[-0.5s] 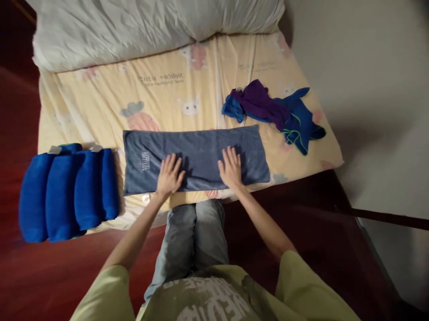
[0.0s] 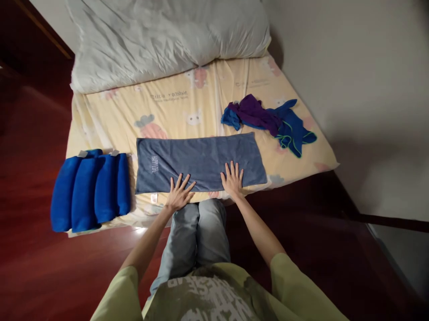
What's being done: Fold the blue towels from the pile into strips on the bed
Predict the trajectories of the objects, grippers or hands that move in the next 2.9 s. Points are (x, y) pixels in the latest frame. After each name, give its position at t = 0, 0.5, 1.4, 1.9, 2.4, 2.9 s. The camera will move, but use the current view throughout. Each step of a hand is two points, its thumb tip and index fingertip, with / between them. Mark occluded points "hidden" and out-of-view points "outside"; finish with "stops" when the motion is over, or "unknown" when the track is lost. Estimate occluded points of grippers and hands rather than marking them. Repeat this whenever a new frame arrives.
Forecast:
left hand: (193, 193)/(196, 182) (152, 194)/(160, 188) (144, 199)/(150, 197) (152, 199)/(159, 193) (151, 196)/(157, 194) (196, 182)/(192, 170)
right hand: (222, 174)/(226, 163) (247, 182)/(239, 173) (254, 193)/(249, 177) (254, 193)/(249, 177) (253, 189)/(248, 177) (208, 176)/(212, 164)

